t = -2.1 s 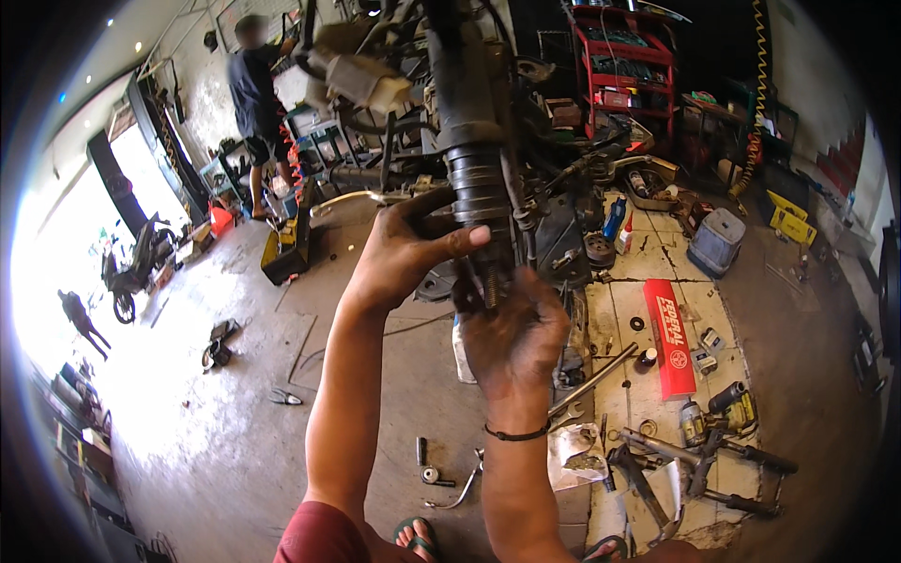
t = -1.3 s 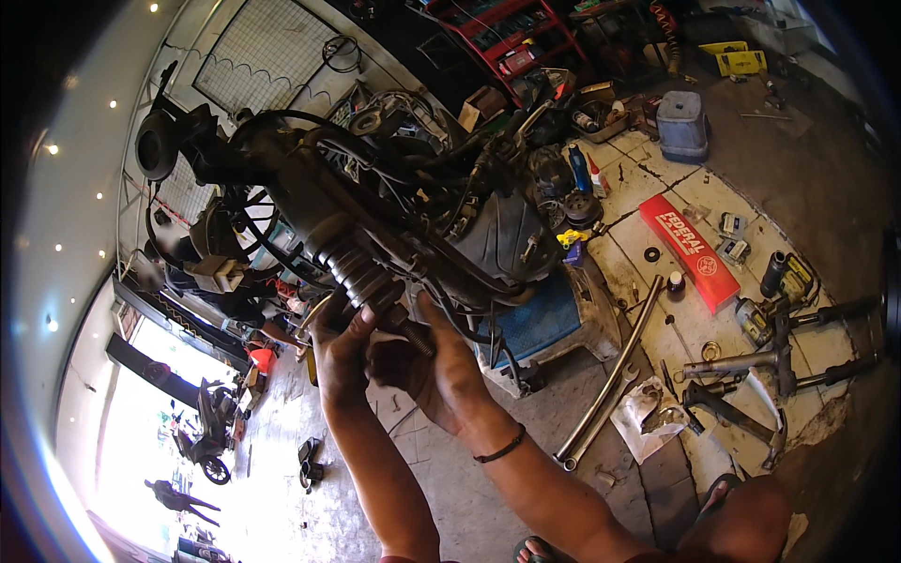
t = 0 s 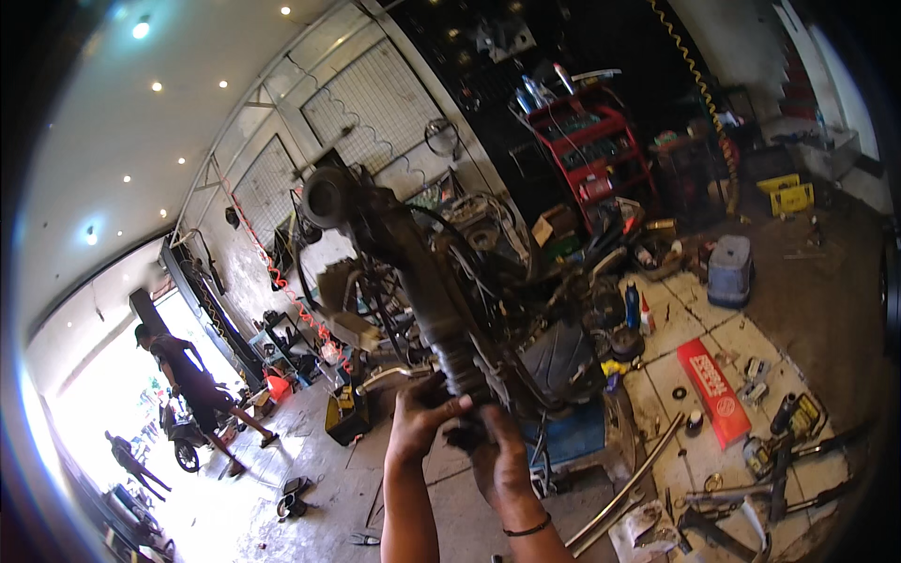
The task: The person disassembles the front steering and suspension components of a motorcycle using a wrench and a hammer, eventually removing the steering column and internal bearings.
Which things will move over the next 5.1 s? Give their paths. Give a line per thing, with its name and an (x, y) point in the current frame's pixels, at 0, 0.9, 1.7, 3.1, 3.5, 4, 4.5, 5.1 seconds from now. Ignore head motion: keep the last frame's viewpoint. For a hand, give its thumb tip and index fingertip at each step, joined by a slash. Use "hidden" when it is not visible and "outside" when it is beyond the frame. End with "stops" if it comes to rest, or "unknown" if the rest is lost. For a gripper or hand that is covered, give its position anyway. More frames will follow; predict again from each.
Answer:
stack of metal bearing rings and spacers: (463, 377) (474, 352) (467, 362) (464, 368) (456, 365) (452, 369) (455, 366) (461, 364)
large steel hex nut: hidden hidden hidden hidden (478, 414) (478, 422) (482, 426) (487, 432)
left hand: (468, 401)/(459, 377) (491, 391)/(480, 372) (486, 393)/(479, 376) (482, 396)/(474, 380) (475, 393)/(467, 377) (465, 396)/(456, 380) (465, 393)/(458, 376) (478, 390)/(469, 375)
right hand: (492, 407)/(472, 399) (506, 410)/(498, 384) (512, 418)/(498, 394) (507, 422)/(503, 396) (479, 435)/(496, 410) (481, 438)/(483, 409) (468, 431)/(470, 411) (507, 414)/(483, 406)

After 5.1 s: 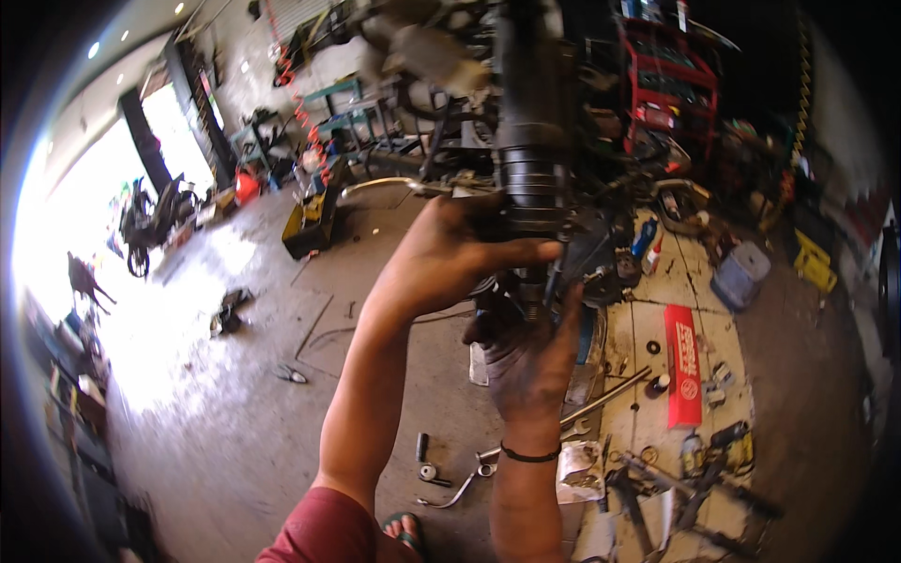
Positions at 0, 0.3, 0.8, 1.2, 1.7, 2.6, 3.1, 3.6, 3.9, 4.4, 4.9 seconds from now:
stack of metal bearing rings and spacers: (535, 201) (550, 193) (553, 195) (550, 190) (552, 189) (544, 191) (555, 189) (536, 191) (536, 196) (522, 192) (507, 193)
large steel hex nut: (532, 305) (544, 297) (541, 283) (545, 298) (543, 302) (543, 305) (550, 307) (542, 308) (531, 308) (522, 305) (508, 302)
left hand: (550, 245)/(532, 220) (559, 255)/(536, 235) (575, 262)/(540, 247) (568, 258)/(545, 233) (566, 260)/(545, 238) (567, 256)/(542, 234) (568, 257)/(546, 234) (561, 254)/(539, 233) (552, 249)/(534, 223) (521, 233)/(504, 212) (513, 234)/(494, 206)
right hand: (561, 292)/(526, 268) (558, 294)/(550, 271) (577, 303)/(560, 270) (582, 307)/(590, 275) (587, 304)/(564, 278) (628, 333)/(600, 300) (669, 381)/(645, 343) (628, 329)/(588, 292) (628, 349)/(587, 318) (632, 368)/(593, 339) (594, 344)/(546, 307)

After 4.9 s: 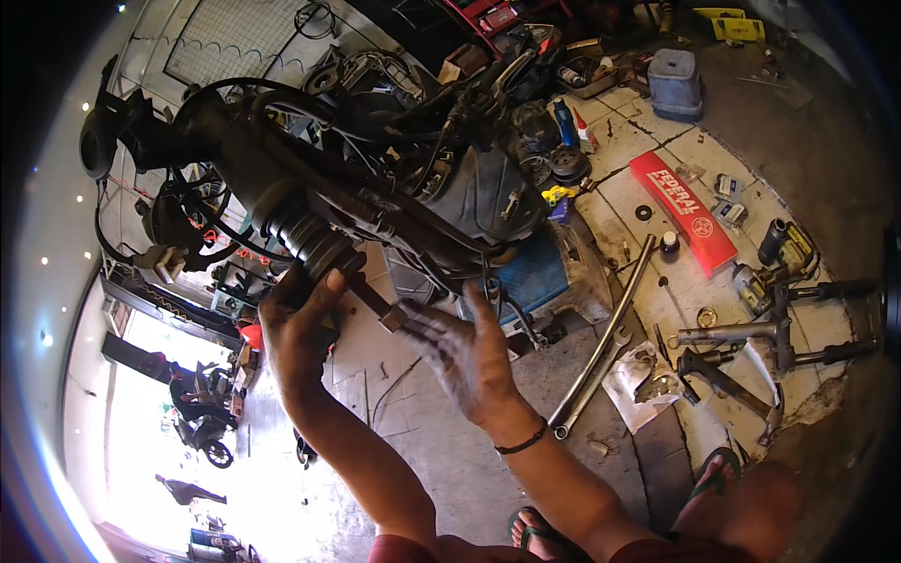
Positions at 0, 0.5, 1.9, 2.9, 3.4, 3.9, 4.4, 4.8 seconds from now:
stack of metal bearing rings and spacers: (318, 245) (318, 247) (318, 251) (321, 244) (349, 263) (386, 249) (491, 326) (556, 409)
large steel hex nut: (393, 318) (390, 317) (390, 325) (407, 326) (511, 355) hidden hidden hidden
left hand: (337, 275)/(329, 256) (333, 272)/(329, 254) (330, 273)/(326, 257) (337, 271)/(335, 258) (349, 246)/(345, 222) (327, 241)/(380, 213) (454, 291)/(508, 277) (581, 401)/(566, 408)
right hand: (509, 288)/(437, 292) (548, 298)/(467, 293) (414, 325)/(411, 296) (432, 317)/(416, 298) (524, 332)/(508, 334) (566, 419)/(583, 423) (601, 443)/(631, 435) (609, 330)/(631, 319)

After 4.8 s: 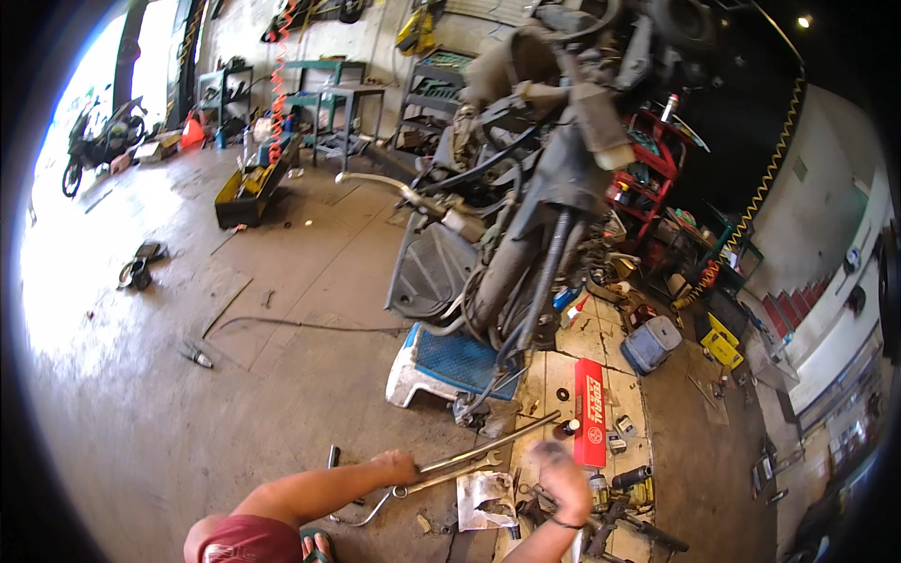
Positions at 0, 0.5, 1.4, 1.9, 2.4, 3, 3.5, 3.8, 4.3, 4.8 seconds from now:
stack of metal bearing rings and spacers: (403, 470) (387, 470) (371, 508) (383, 510) (472, 468) (346, 478) (313, 497) (300, 511) outside outside
long threaded steel rod: (546, 274) (534, 302) hidden hidden hidden (530, 537) outside outside (439, 560) (487, 559)
left hand: (433, 479)/(408, 474) (420, 461)/(399, 473) (377, 490)/(379, 506) (402, 489)/(399, 494) (470, 447)/(470, 450) (321, 454)/(345, 465) (287, 475)/(314, 485) (281, 485)/(301, 501) (330, 550)/outside (389, 552)/outside
right hand: (528, 449)/(534, 451) (683, 87)/(667, 92) (623, 11)/(607, 25) unknown

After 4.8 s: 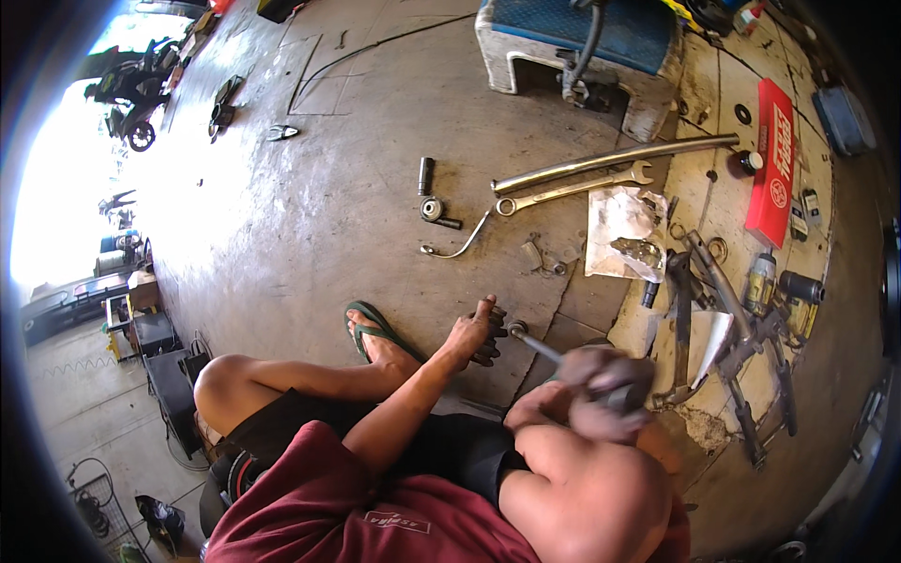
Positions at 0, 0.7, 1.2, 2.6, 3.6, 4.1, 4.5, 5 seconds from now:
stack of metal bearing rings and spacers: (486, 334) (504, 325) (502, 332) (520, 350) (518, 345) (548, 345) (459, 355) (430, 369)
long threaded steel rod: (556, 358) (617, 329) (632, 330) (630, 301) (619, 302) (591, 307) (501, 313) (431, 362)
single steel bearing ring: (518, 329) (526, 320) (532, 323) (543, 341) (544, 336) (576, 321) (474, 328) (438, 351)
left hand: (490, 295)/(500, 321) (508, 293)/(514, 319) (522, 309)/(516, 329) (546, 305)/(533, 353) (524, 290)/(522, 331) (567, 318)/(557, 334) (508, 325)/(494, 341) (433, 339)/(437, 362)
right hand: (621, 431)/(607, 385) (723, 341)/(708, 328) (758, 335)/(740, 319) (757, 250)/(717, 238) (746, 248)/(707, 240) (681, 241)/(652, 240) (597, 251)/(568, 253) (493, 328)/(502, 329)

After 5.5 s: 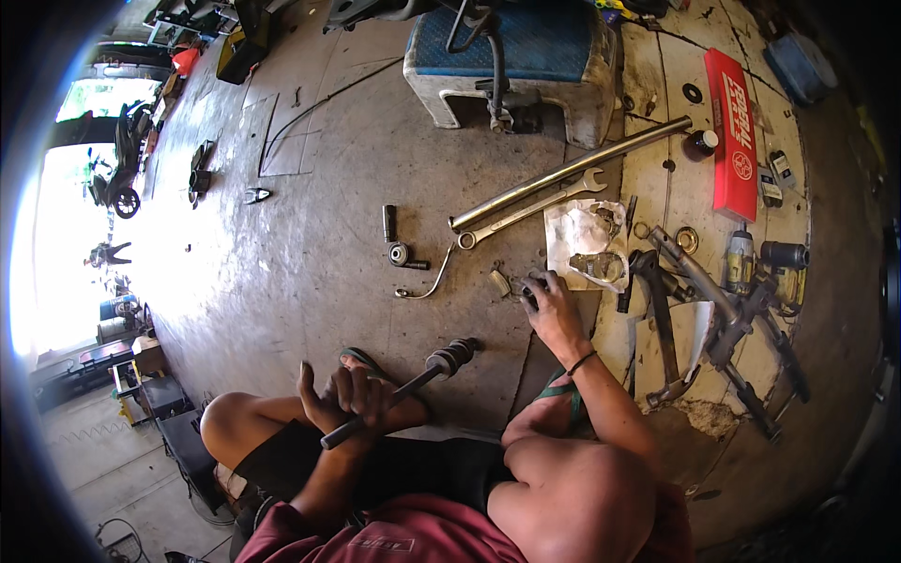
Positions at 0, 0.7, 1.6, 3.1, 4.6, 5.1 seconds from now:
large steel hex nut: (529, 293) (547, 263) (554, 293) (570, 320) (597, 396) (623, 381)
left hand: (310, 358)/(351, 393) (525, 291)/(540, 272) (539, 334)/(535, 296) (557, 358)/(548, 321) (567, 373)/(595, 338) (583, 358)/(601, 322)
right hand: (528, 299)/(531, 279) (545, 276)/(553, 236) (545, 313)/(566, 277) (557, 336)/(573, 301) (581, 413)/(622, 381) (608, 400)/(645, 370)

